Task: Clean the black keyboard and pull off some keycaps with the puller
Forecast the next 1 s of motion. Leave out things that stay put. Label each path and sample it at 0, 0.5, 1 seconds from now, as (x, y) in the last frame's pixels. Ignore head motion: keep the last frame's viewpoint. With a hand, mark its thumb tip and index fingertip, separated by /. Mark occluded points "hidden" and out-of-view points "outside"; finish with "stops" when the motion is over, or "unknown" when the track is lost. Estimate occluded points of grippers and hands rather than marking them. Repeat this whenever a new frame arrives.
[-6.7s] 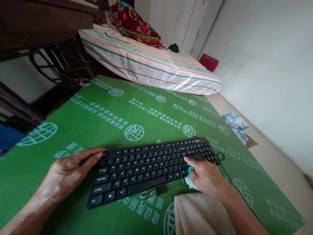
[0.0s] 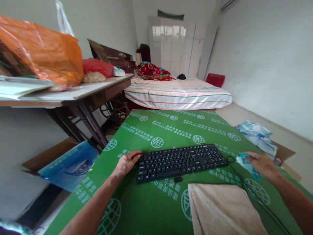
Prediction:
teal and white cleaning cloth: (247, 165) (248, 173) (253, 177)
right hand: (246, 157)/(241, 155) (251, 163)/(245, 161) (258, 168)/(256, 163)

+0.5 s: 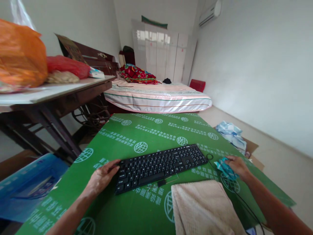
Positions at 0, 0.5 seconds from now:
right hand: (227, 160)/(222, 159) (233, 163)/(231, 159)

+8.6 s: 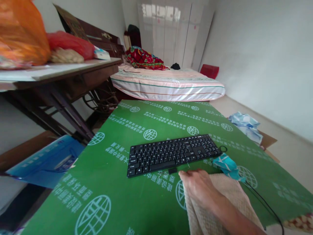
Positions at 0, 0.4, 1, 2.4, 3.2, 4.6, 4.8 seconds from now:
wire keycap puller with black handle: (172, 170) (172, 170) (172, 170) (126, 150) (129, 149) (133, 145) (132, 148)
right hand: (189, 181)/(181, 179) (186, 176)/(182, 179) (188, 175)/(183, 180) (130, 143)/(133, 144) (125, 152)/(124, 155) (130, 148)/(133, 149) (130, 150)/(132, 152)

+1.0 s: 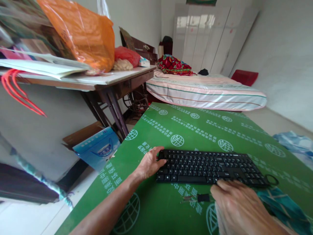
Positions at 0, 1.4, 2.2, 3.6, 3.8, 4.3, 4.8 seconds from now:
wire keycap puller with black handle: (203, 197) (161, 150) (164, 149) (166, 146) (165, 149) (165, 148) (162, 150)
left hand: (165, 160)/(165, 148) (159, 157)/(163, 157) (161, 159)/(161, 166) (158, 161)/(160, 155) (159, 162)/(161, 156) stops
right hand: (226, 197)/(219, 201) (166, 144)/(167, 145) (160, 152)/(159, 154) (162, 148)/(164, 149) (162, 150)/(163, 152) (162, 150)/(163, 152) (161, 152)/(161, 156)

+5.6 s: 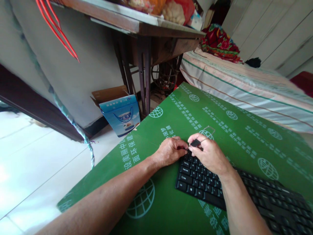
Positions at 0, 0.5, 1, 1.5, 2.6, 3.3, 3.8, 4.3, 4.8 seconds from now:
wire keycap puller with black handle: (196, 143) (199, 141) (202, 143) (202, 143) (177, 135) (180, 138) (178, 138) (181, 143) (181, 144)
left hand: (186, 153)/(191, 152) (193, 152)/(193, 150) (195, 150)/(194, 153) (194, 148)/(189, 154) (174, 131)/(176, 130) (177, 134)/(181, 135) (181, 141)/(183, 136) (189, 153)/(190, 144) (191, 153)/(190, 143)
right hand: (191, 147)/(188, 145) (191, 144)/(192, 143) (195, 148)/(195, 142) (195, 146)/(196, 141) (182, 149)/(186, 148) (183, 149)/(184, 150) (180, 151)/(181, 149) (181, 151)/(177, 143) (181, 151)/(178, 142)

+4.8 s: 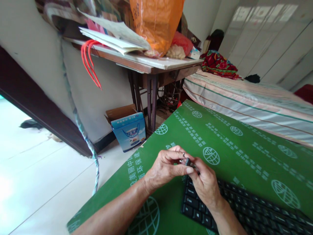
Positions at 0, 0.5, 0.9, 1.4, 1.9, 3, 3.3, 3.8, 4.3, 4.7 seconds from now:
wire keycap puller with black handle: (187, 162) (187, 161) (187, 159) (189, 159) (190, 162) (190, 162) (189, 161) (187, 164) (193, 168) (194, 169)
left hand: (196, 173)/(196, 162) (194, 170)/(195, 161) (192, 167)/(191, 158) (189, 162)/(186, 157) (190, 163)/(186, 158) (191, 166)/(187, 159) (186, 156)/(183, 157) (185, 157)/(181, 154) (197, 172)/(192, 170) (194, 174)/(192, 170)
right hand: (187, 170)/(184, 160) (188, 167)/(185, 159) (188, 167)/(187, 162) (188, 166)/(188, 165) (187, 168)/(186, 165) (189, 167)/(186, 169) (188, 168)/(187, 172) (187, 171)/(185, 173) (191, 163)/(188, 164) (193, 163)/(190, 164)

